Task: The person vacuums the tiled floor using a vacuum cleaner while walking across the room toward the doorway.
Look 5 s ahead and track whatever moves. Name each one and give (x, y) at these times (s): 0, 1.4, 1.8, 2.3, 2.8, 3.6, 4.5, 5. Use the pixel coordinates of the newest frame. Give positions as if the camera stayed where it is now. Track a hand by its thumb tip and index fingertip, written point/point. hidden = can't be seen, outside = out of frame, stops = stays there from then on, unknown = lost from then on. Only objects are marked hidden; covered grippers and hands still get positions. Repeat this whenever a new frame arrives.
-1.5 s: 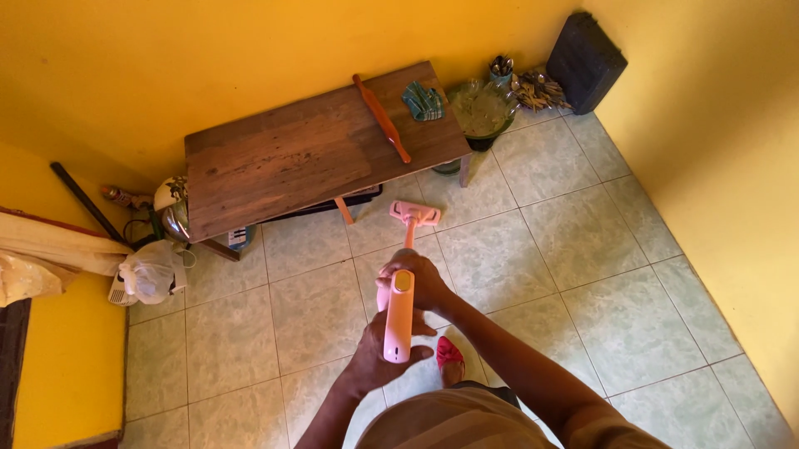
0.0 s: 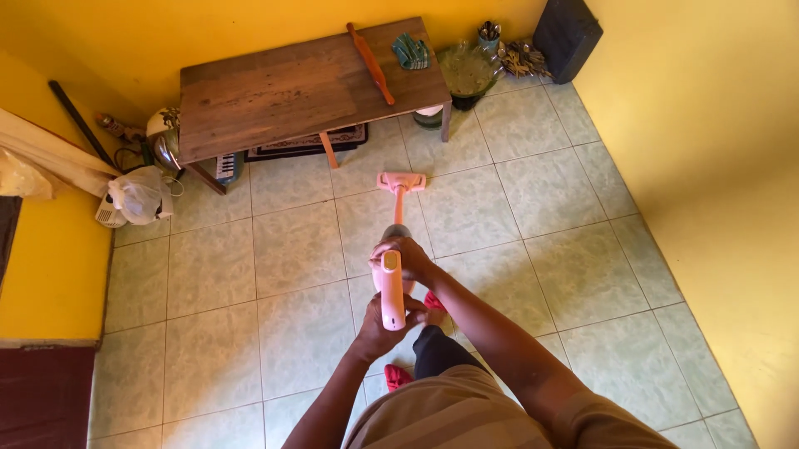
pink stick vacuum cleaner: (392, 264) (507, 443) outside outside outside (297, 405) (243, 304) (228, 278)
left hand: (427, 315)/(423, 307) outside outside outside outside outside (268, 366)/(266, 364) (229, 333)/(228, 332)
right hand: (370, 263)/(374, 259) (469, 439)/(470, 433) outside/(461, 441) outside outside (279, 404)/(286, 395) (231, 311)/(233, 304) (228, 276)/(225, 271)

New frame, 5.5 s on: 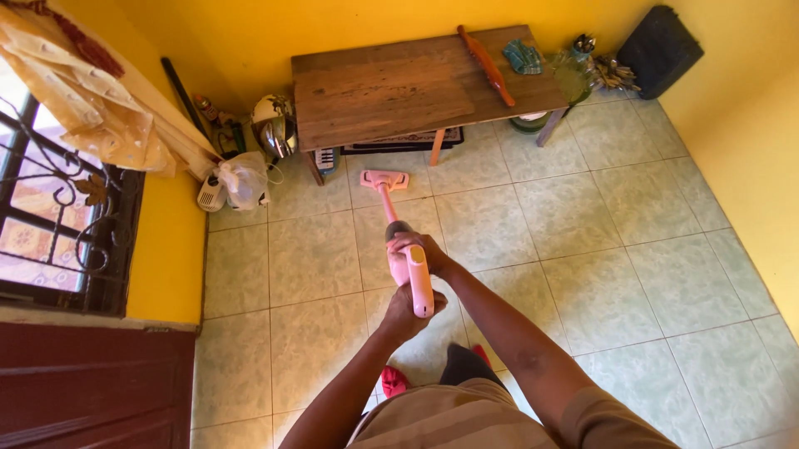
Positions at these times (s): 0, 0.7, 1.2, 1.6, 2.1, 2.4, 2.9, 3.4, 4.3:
pink stick vacuum cleaner: (415, 257) (391, 227) (389, 201) (386, 217) (372, 273) (360, 323) (381, 399) outside outside
left hand: (442, 305)/(441, 302) (419, 270)/(421, 261) (424, 241)/(425, 236) (426, 264)/(425, 258) (412, 337)/(412, 324) (403, 380)/(401, 371) outside outside outside
right hand: (396, 258)/(397, 253) (370, 233)/(372, 227) (368, 210)/(370, 205) (365, 229)/(369, 222) (349, 283)/(351, 276) (338, 326)/(342, 318) (354, 403)/(357, 387) outside outside

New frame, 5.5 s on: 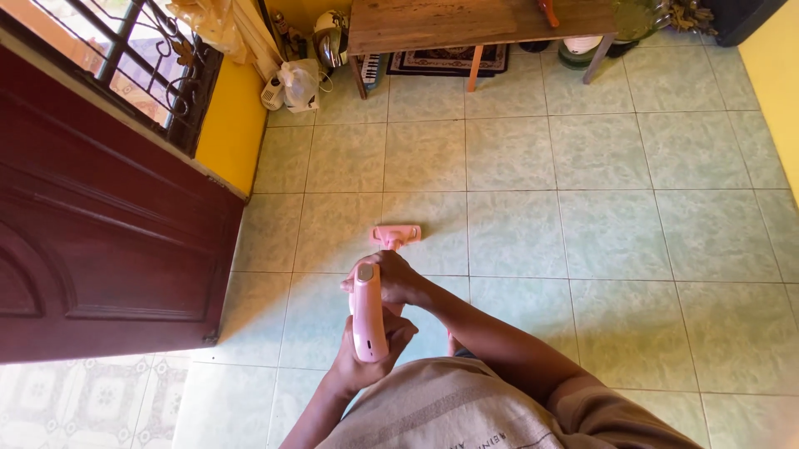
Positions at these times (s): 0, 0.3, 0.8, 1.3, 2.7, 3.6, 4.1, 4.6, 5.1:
pink stick vacuum cleaner: (367, 276) (364, 303) (359, 332) (343, 395) (515, 415) outside outside outside outside
left hand: (410, 332)/(407, 333) (396, 362)/(391, 367) (384, 401)/(379, 404) outside outside outside outside outside outside
right hand: (349, 291)/(355, 286) (346, 304)/(351, 297) (342, 324)/(349, 318) (323, 381)/(328, 375) (479, 411)/(469, 400) (484, 428)/(485, 417) outside outside outside

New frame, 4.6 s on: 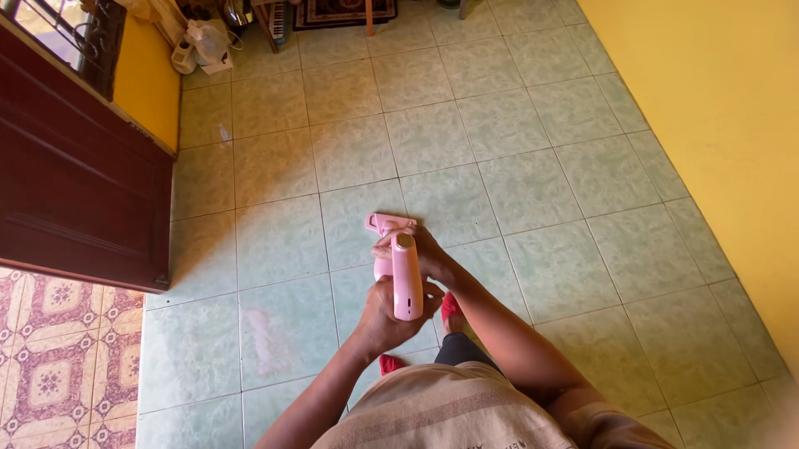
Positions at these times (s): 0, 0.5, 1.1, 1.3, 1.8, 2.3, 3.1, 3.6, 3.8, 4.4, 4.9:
pink stick vacuum cleaner: (403, 247) (405, 278) (474, 363) (493, 407) (484, 418) (396, 390) (255, 384) (253, 321) (248, 297) (258, 232) (254, 258)
left hand: (436, 303)/(436, 295) (439, 346)/(442, 337) (526, 435)/(531, 425) outside outside outside outside (277, 380)/(281, 376) (267, 360)/(272, 358) (278, 284)/(283, 277) (282, 314)/(285, 307)
right hand: (376, 253)/(380, 248) (377, 281)/(383, 281) (438, 360)/(439, 352) (449, 404)/(450, 396) (445, 409)/(448, 402) (366, 390)/(369, 381) (241, 382)/(250, 374) (240, 322)/(248, 315) (235, 301)/(244, 295) (246, 240)/(253, 239) (242, 267)/(251, 263)

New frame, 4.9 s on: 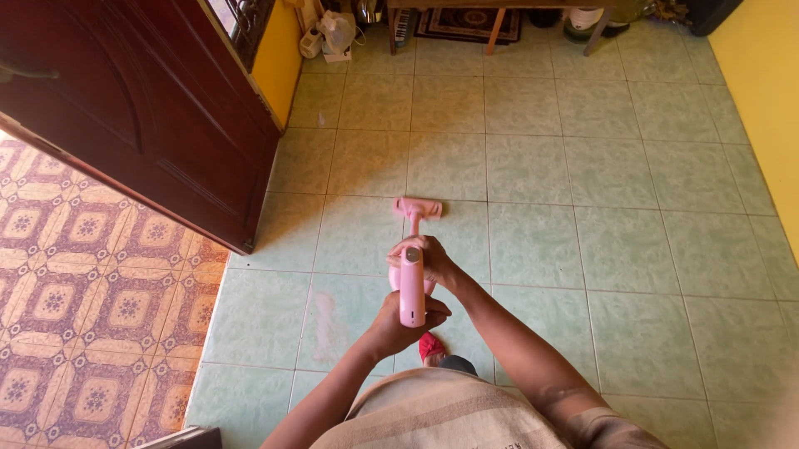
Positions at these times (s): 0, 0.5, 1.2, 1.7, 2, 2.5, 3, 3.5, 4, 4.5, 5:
pink stick vacuum cleaner: (412, 258) (396, 339) outside outside outside outside outside outside outside outside outside
left hand: (440, 322)/(444, 316) (421, 415)/(426, 411) outside outside outside outside outside outside outside outside outside
right hand: (389, 262)/(395, 261) (370, 335)/(373, 329) outside/(362, 442) outside outside outside outside outside outside outside outside

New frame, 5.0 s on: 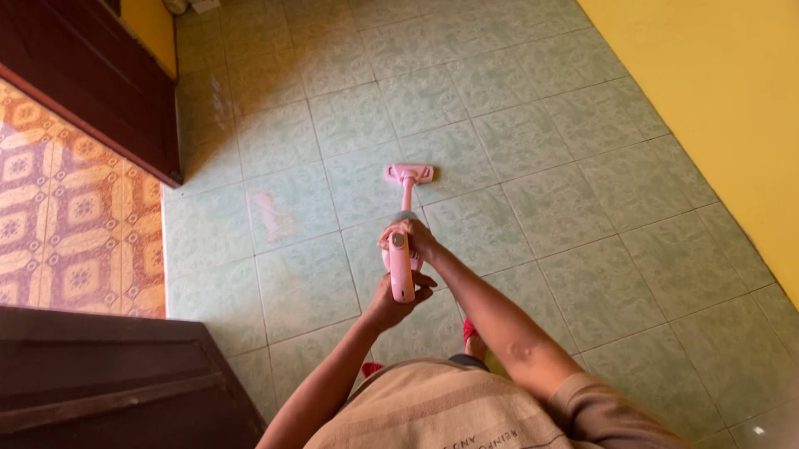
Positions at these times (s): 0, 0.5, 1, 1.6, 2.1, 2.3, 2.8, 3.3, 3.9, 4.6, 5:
pink stick vacuum cleaner: (398, 242) (434, 194) (471, 210) (482, 212) (508, 280) (507, 316) (531, 400) (556, 443) (588, 444) (585, 385) (533, 365)
left hand: (429, 294)/(430, 286) (479, 237)/(479, 232) (521, 259)/(521, 251) (536, 261)/(536, 250) (568, 345)/(570, 334) (575, 385)/(576, 372) outside outside outside (671, 439)/(663, 433) (612, 407)/(606, 403)
right hand: (383, 233)/(380, 241) (411, 204)/(412, 204) (445, 220)/(447, 222) (453, 224)/(457, 223) (473, 287)/(478, 285) (470, 319)/(471, 313) (489, 397)/(489, 389) (512, 436)/(509, 425) (544, 439)/(536, 430) (552, 400)/(542, 392) (502, 377)/(494, 370)

